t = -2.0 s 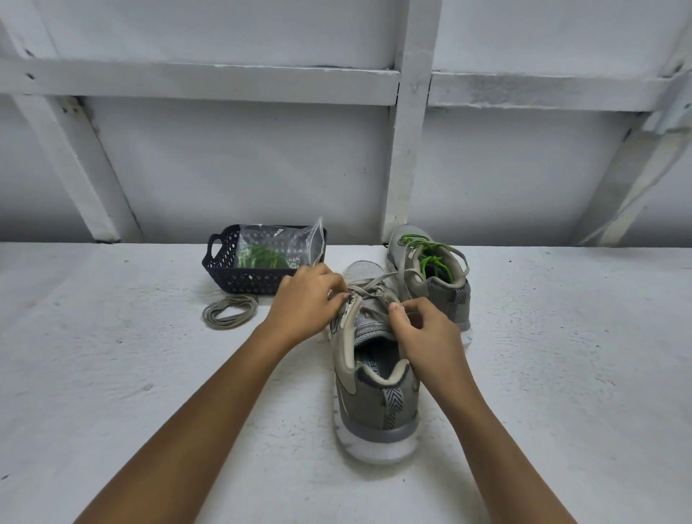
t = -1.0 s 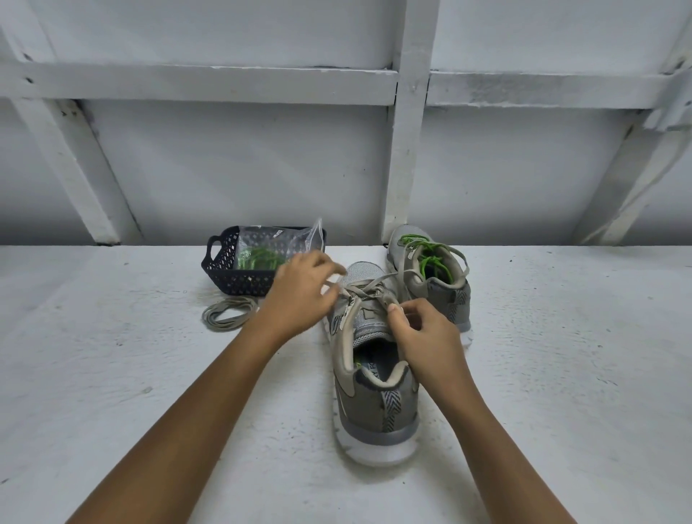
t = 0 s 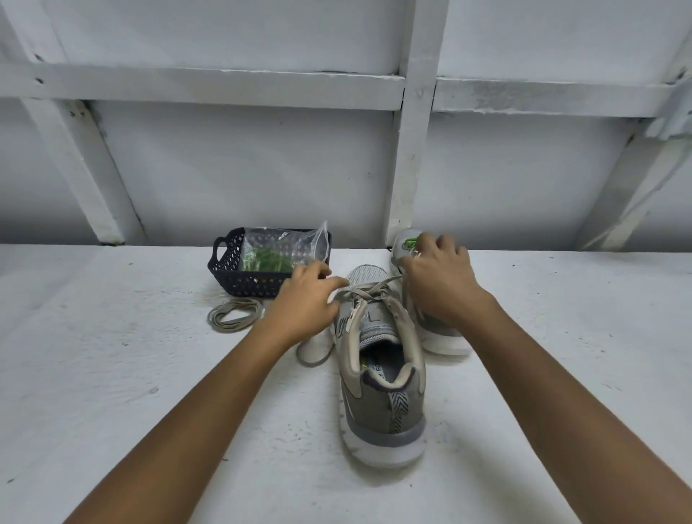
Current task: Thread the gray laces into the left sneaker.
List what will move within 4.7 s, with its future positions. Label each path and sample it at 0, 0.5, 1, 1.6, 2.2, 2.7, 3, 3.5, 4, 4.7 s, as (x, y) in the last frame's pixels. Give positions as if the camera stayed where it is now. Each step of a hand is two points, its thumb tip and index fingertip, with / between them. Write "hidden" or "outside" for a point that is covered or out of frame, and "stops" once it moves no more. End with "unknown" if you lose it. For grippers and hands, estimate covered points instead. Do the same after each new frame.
gray shoelace: (365, 290) (373, 287) (387, 319) (377, 317) (378, 314) (379, 313) (378, 302) stops
left hand: (337, 297)/(346, 276) (347, 279)/(345, 287) (380, 324)/(375, 322) (367, 343)/(354, 293) (367, 341)/(356, 301) (369, 341)/(356, 302) (365, 338)/(353, 301) (369, 340)/(353, 301) stops
right hand: (415, 272)/(405, 259) (416, 247)/(414, 248) (388, 294)/(411, 312) (391, 281)/(396, 288) (391, 285)/(394, 291) (394, 281)/(395, 286) (395, 255)/(391, 269) (393, 280)/(395, 289) (389, 283)/(395, 294) (390, 277)/(396, 286)

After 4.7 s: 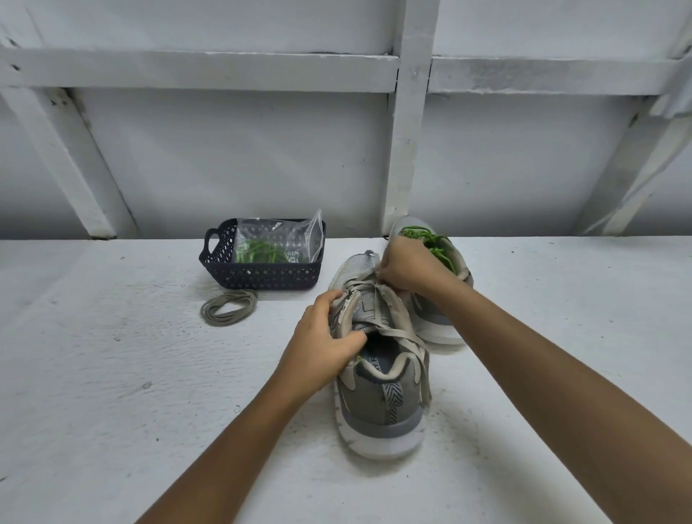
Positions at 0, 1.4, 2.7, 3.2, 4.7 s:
left hand: (363, 335)/(347, 288) (363, 333)/(349, 289) (337, 279)/(342, 280) (349, 271)/(350, 276) (339, 269)/(340, 273)
right hand: (386, 266)/(392, 275) (406, 248)/(400, 256) (386, 281)/(384, 296) (385, 288)/(383, 298) (390, 286)/(388, 302)

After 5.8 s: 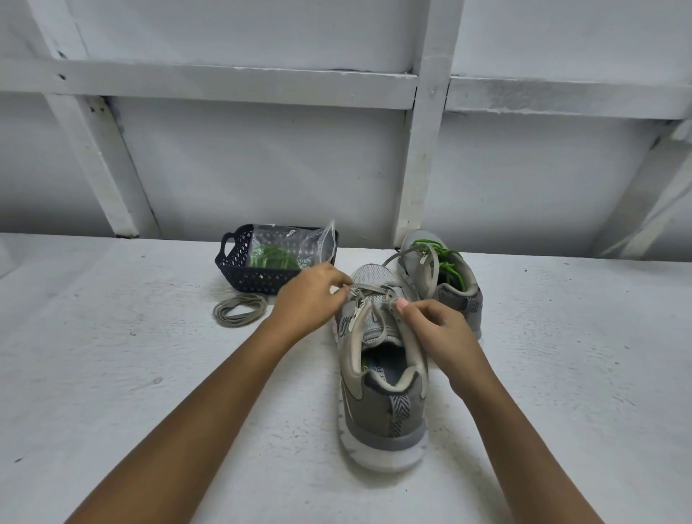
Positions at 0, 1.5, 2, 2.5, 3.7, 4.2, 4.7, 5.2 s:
gray shoelace: (372, 293) (375, 292) (368, 288) (370, 287) (352, 293) (359, 292) (365, 288) (369, 284)
left hand: (346, 281)/(351, 276) (354, 286)/(354, 288) (336, 268)/(336, 263) (344, 279)/(342, 270) (364, 323)/(359, 290) stops
right hand: (400, 297)/(395, 313) (399, 298)/(395, 314) (397, 298)/(395, 314) (393, 264)/(379, 261) (399, 273)/(397, 276) (394, 277)/(399, 284) (401, 275)/(406, 284) (387, 268)/(397, 283)

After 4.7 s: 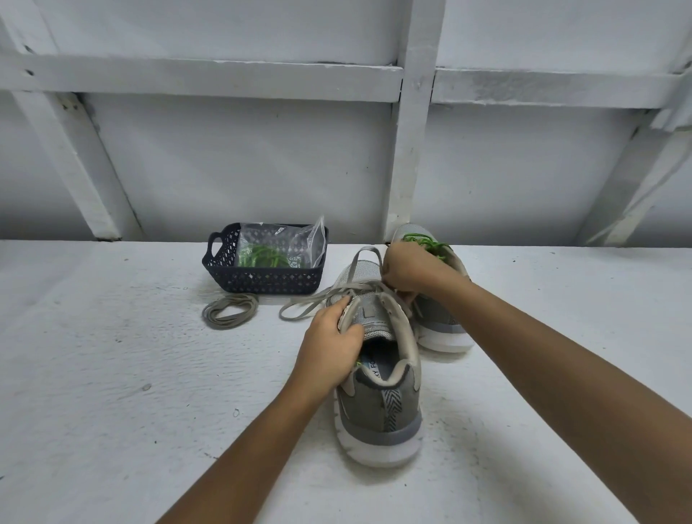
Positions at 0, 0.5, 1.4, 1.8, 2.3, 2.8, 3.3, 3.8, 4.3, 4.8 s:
gray shoelace: (357, 284) (361, 280) (361, 283) (372, 279) (372, 281) (371, 283) (384, 264) (370, 281) (380, 276) (369, 281)
left hand: (354, 320)/(350, 288) (356, 321)/(351, 289) (354, 322)/(351, 288) (355, 320)/(352, 288) (354, 321)/(352, 289) (355, 321)/(352, 289) (354, 322)/(351, 290) (354, 321)/(350, 289) (353, 321)/(350, 289) (342, 282)/(340, 276)
right hand: (392, 270)/(398, 279) (378, 263)/(389, 277) (393, 268)/(397, 279) (383, 241)/(391, 258) (393, 250)/(392, 254) (382, 268)/(390, 278) (402, 206)/(391, 211) (388, 270)/(382, 271) (399, 244)/(397, 243) (367, 299)/(384, 291)

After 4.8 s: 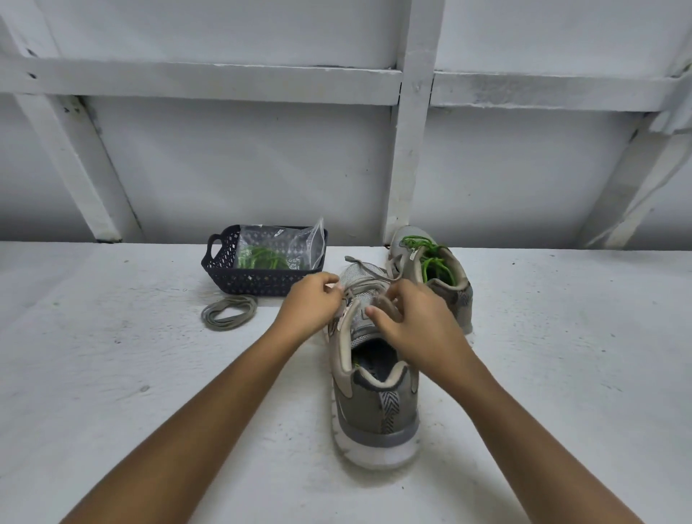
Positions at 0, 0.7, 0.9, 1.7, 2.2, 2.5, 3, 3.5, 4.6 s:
gray shoelace: (368, 283) (357, 271) (358, 279) (345, 275) (347, 276) (345, 275) (352, 271) (342, 274) (346, 271)
left hand: (340, 284)/(339, 278) (341, 250)/(345, 249) (341, 285)/(345, 289) (337, 270)/(341, 274) (346, 283)/(347, 278) (326, 257)/(333, 258) (342, 275)/(345, 249) (313, 240)/(316, 239) (349, 278)/(347, 289)
right hand: (365, 301)/(382, 293) (384, 302)/(390, 302) stops

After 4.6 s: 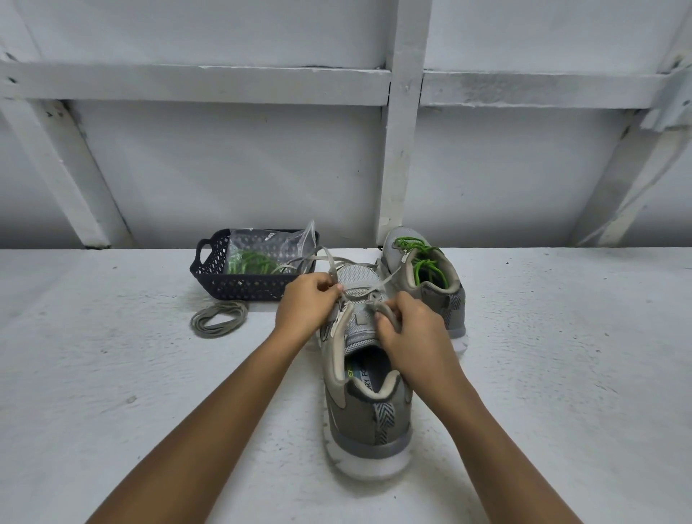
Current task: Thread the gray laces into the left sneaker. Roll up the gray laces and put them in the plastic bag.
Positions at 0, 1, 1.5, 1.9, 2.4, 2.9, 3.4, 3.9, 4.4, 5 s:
gray shoelace: (337, 274) (331, 272) (351, 264) (369, 250) (356, 226) (335, 234) (355, 226) (324, 225) (368, 233) (329, 226)
left hand: (341, 282)/(338, 293) (318, 255)/(328, 268) (343, 231)/(349, 242) (371, 225)/(377, 242) (365, 162)/(402, 174) (335, 188)/(359, 204) (371, 184)/(387, 216) (324, 181)/(355, 191) (376, 198)/(415, 242) (323, 182)/(357, 187)
right hand: (379, 307)/(382, 307) (378, 306)/(382, 306) (374, 276)/(378, 292) (363, 231)/(353, 240) (342, 267)/(342, 271) (359, 218)/(365, 234) (357, 206)/(359, 217) (347, 240)/(349, 269) (372, 173)/(376, 192) (339, 268)/(341, 283)

